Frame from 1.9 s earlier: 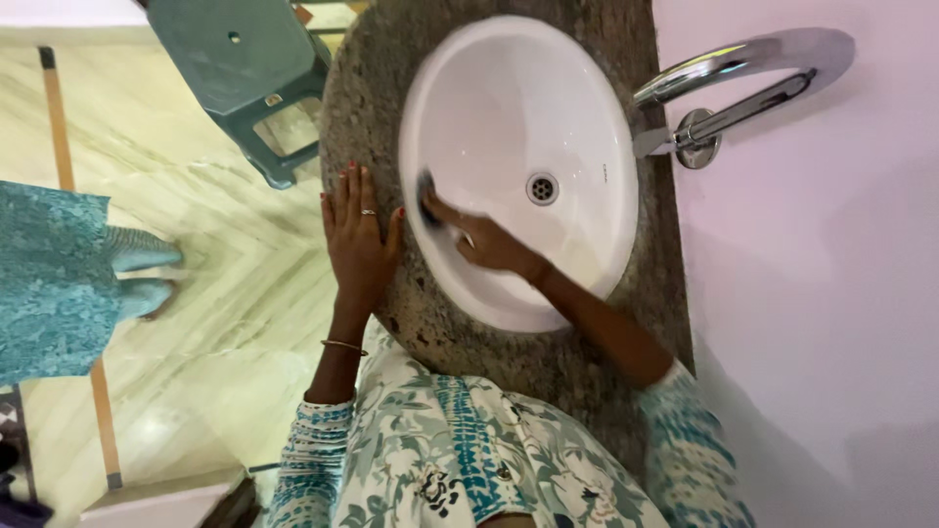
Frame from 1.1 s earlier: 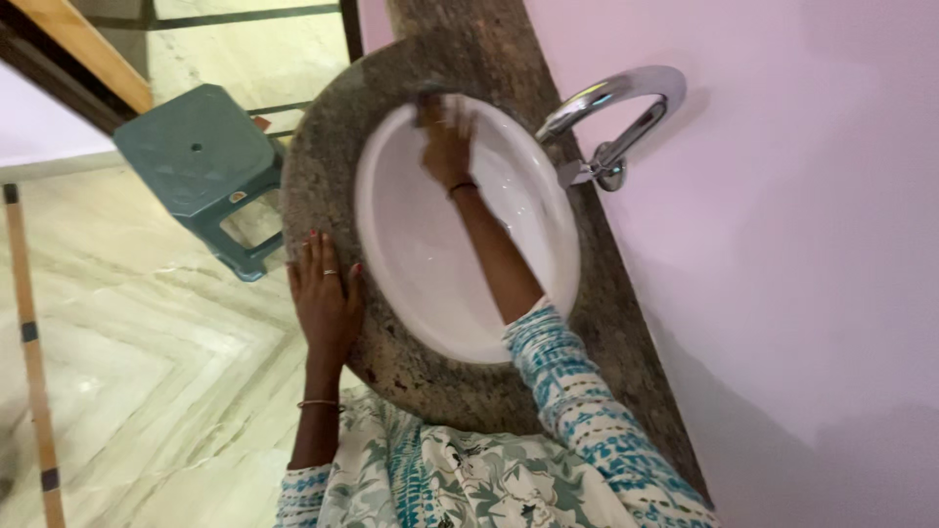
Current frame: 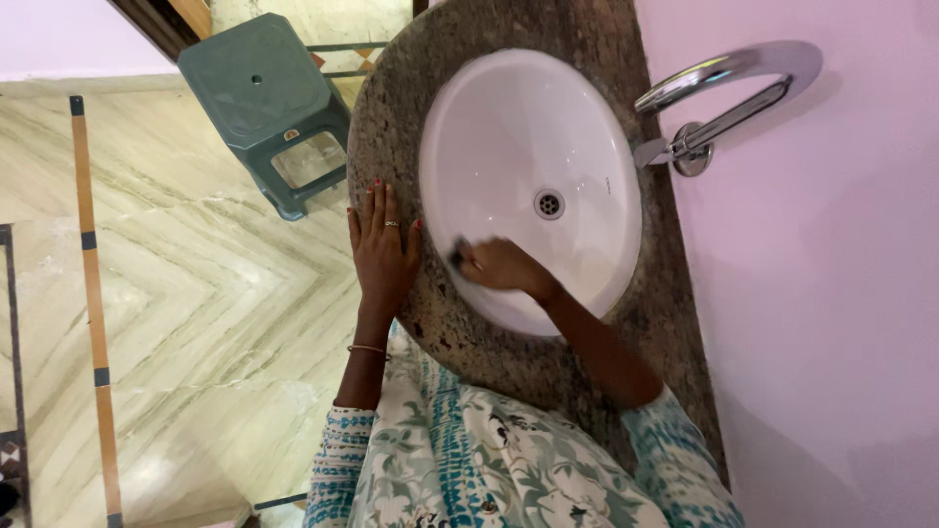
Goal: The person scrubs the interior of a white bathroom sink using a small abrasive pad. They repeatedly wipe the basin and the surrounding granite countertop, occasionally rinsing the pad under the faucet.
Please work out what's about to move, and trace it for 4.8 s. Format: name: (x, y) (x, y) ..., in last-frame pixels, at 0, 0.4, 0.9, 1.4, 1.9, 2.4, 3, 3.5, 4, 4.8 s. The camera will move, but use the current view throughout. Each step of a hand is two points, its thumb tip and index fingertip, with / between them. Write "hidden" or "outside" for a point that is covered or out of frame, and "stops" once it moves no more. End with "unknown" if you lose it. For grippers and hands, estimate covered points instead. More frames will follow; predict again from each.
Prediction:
small dark blue-green scrub pad: (459, 255) (490, 125) (480, 270) (512, 127) (515, 126) (519, 124) (483, 121) (488, 214) (510, 109) (572, 150)
left hand: (415, 221)/(387, 185) (414, 218)/(385, 183) (416, 218)/(389, 184) (415, 218)/(387, 184) (414, 218)/(387, 184) (413, 218)/(387, 182) (405, 171)/(414, 139) (356, 119)/(375, 90) (344, 94)/(363, 69) (419, 35)/(443, 6)
right hand: (464, 260)/(474, 264) (493, 159)/(489, 143) (497, 281)/(486, 276) (512, 163)/(504, 145) (539, 272)/(543, 271) (502, 158)/(507, 137) (474, 173)/(477, 129) (473, 236)/(490, 223) (459, 114)/(503, 114) (526, 114)/(556, 138)

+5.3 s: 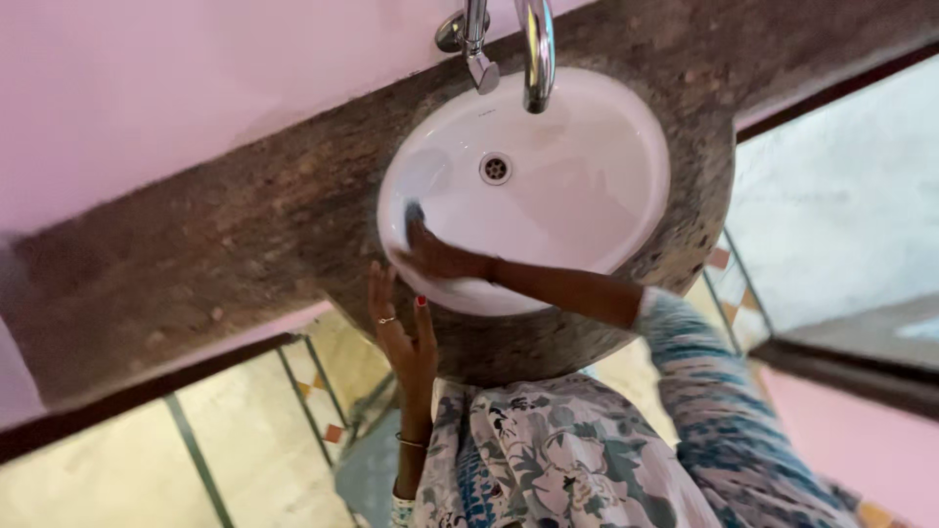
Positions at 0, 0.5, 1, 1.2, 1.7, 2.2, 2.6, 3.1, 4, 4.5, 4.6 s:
small dark blue-green scrub pad: (415, 221) (531, 272) (511, 269) (561, 247) (526, 137) (462, 275) (597, 260) (642, 221) (560, 290) (653, 211) (658, 189)
left hand: (418, 296)/(387, 268) (405, 277)/(394, 241) (512, 301)/(517, 272) (553, 287)/(571, 261) (513, 203)/(530, 143) (448, 299)/(459, 271) (573, 277)/(595, 255) (615, 254)/(637, 229) (514, 317)/(549, 299) (620, 237)/(648, 217) (633, 220)/(657, 192)
right hand: (468, 229)/(474, 199) (484, 307)/(521, 272) (524, 304)/(525, 283) (556, 306)/(566, 288) (557, 308)/(563, 293) (546, 302)/(584, 296) (554, 307)/(595, 311) (552, 310)/(593, 315) (567, 323)/(608, 326) stops

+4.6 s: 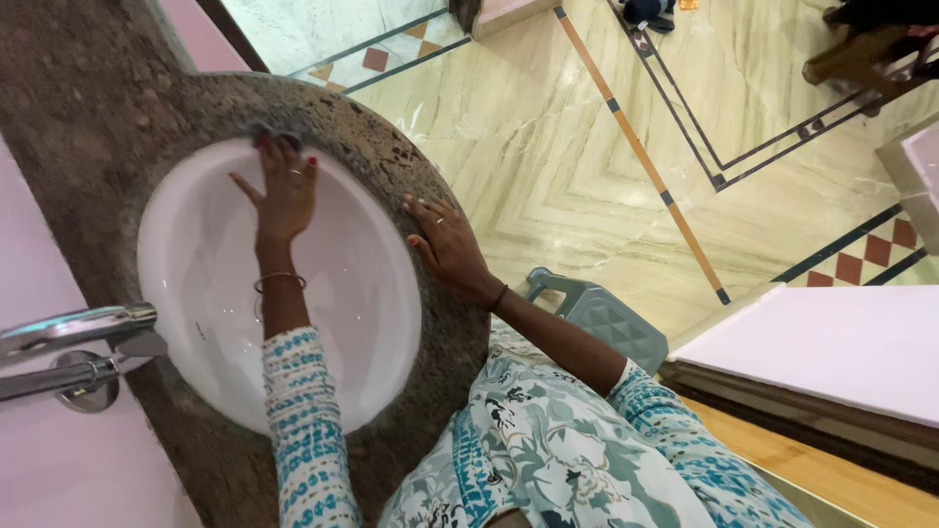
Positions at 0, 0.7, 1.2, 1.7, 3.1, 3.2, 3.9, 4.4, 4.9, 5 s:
small dark blue-green scrub pad: (276, 141) (151, 249) (241, 395) (377, 311) (402, 343) (406, 310) (381, 360) (345, 298) (314, 245) (324, 270)
left hand: (311, 165)/(281, 140) (221, 268)/(153, 249) (299, 407)/(254, 384) (400, 342)/(388, 308) (422, 356)/(398, 338) (429, 333)/(409, 301) (436, 357)/(384, 363) (415, 275)/(389, 317) (356, 257)/(327, 240) (366, 279)/(335, 263)
right hand: (410, 237)/(410, 193) (410, 241)/(409, 203) (415, 241)/(406, 217) (412, 241)/(405, 218) (407, 253)/(403, 237) stops

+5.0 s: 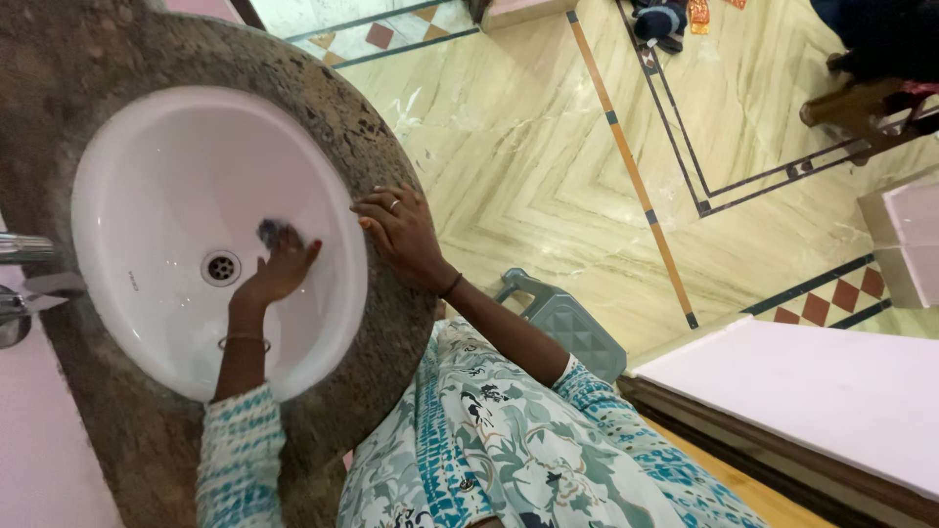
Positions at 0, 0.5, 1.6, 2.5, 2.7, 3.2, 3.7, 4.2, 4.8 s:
small dark blue-green scrub pad: (276, 233) (329, 301) (319, 270) (308, 297) (345, 275) (355, 252) (372, 266) (321, 285) (292, 331)
left hand: (318, 247)/(291, 228) (353, 313)/(334, 313) (345, 282)/(330, 272) (339, 287)/(302, 330) (330, 271)/(307, 313) (329, 270)/(341, 266) (333, 287)/(363, 279) (327, 281)/(316, 306) (162, 252)/(161, 235)
right hand: (362, 220)/(356, 206) (373, 216)/(364, 210) (369, 213)/(365, 207) (370, 213)/(363, 209) (369, 213)/(362, 209) (370, 213)/(364, 208) (371, 214)/(365, 207) (331, 290)/(319, 275) (307, 346)/(292, 332)

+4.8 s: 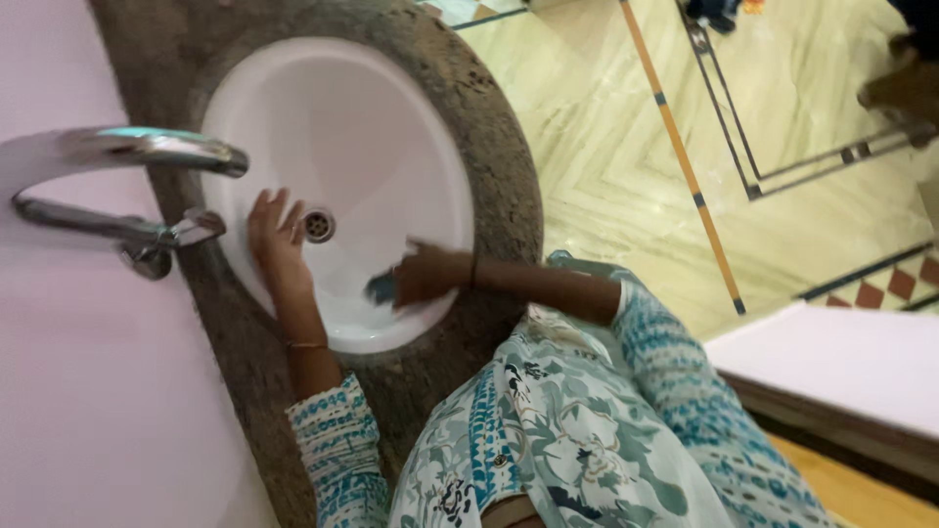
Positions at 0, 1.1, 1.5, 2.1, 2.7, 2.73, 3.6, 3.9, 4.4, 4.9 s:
small dark blue-green scrub pad: (383, 289) (394, 213) (398, 188) (297, 133) (334, 193) (336, 196) (397, 296) (405, 172) (399, 114) (434, 205)
left hand: (271, 205)/(265, 190) (268, 202)/(276, 191) (257, 204)/(258, 192) (236, 212)/(239, 197) (234, 214)/(237, 201) (234, 213)/(237, 201) (236, 214)/(240, 202) (236, 214)/(240, 203) (239, 214)/(244, 202) (275, 197)/(278, 178)
right hand: (399, 303)/(381, 290) (391, 305)/(410, 298) (403, 227)/(406, 219) (333, 170)/(306, 153) (412, 300)/(418, 292) (414, 291)/(417, 283) (421, 313)/(404, 300) (412, 253)/(420, 222) (422, 199)/(424, 145) (429, 275)/(438, 233)

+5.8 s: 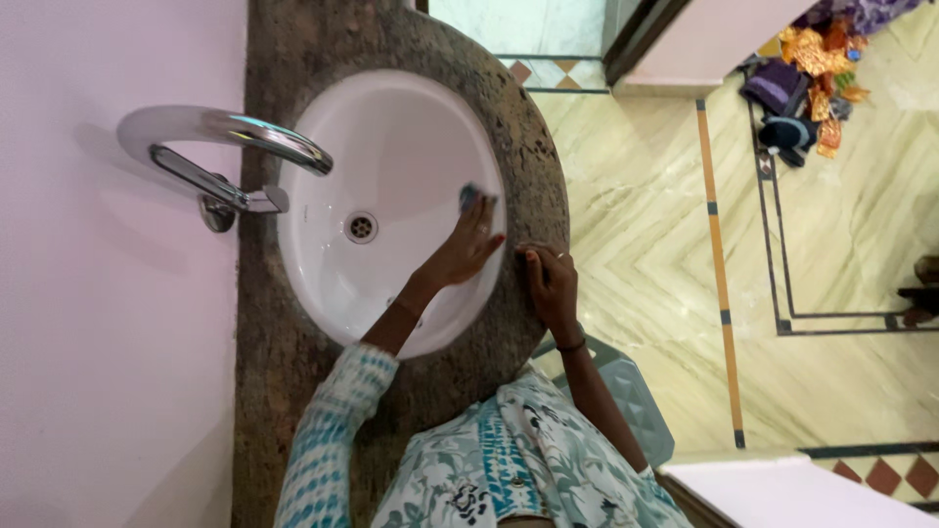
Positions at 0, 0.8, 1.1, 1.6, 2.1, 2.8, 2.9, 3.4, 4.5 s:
small dark blue-green scrub pad: (471, 199) (311, 136) (276, 237) (397, 340) (400, 337) (405, 334) (413, 324) (409, 323) (382, 333)
left hand: (502, 240)/(489, 205) (364, 166)/(315, 132) (355, 268)/(301, 241) (449, 356)/(414, 341) (476, 315)/(466, 287) (356, 255)/(368, 243) (353, 255)/(363, 241) (344, 255)/(356, 241) (364, 256)/(375, 246)
right hand: (533, 254)/(523, 250) (524, 257)/(527, 234) (519, 257)/(529, 227) (520, 258)/(531, 228) (467, 306)/(460, 278) (409, 368)/(417, 339) (421, 353)/(414, 335) (410, 353)/(404, 337) (404, 347)/(407, 339)

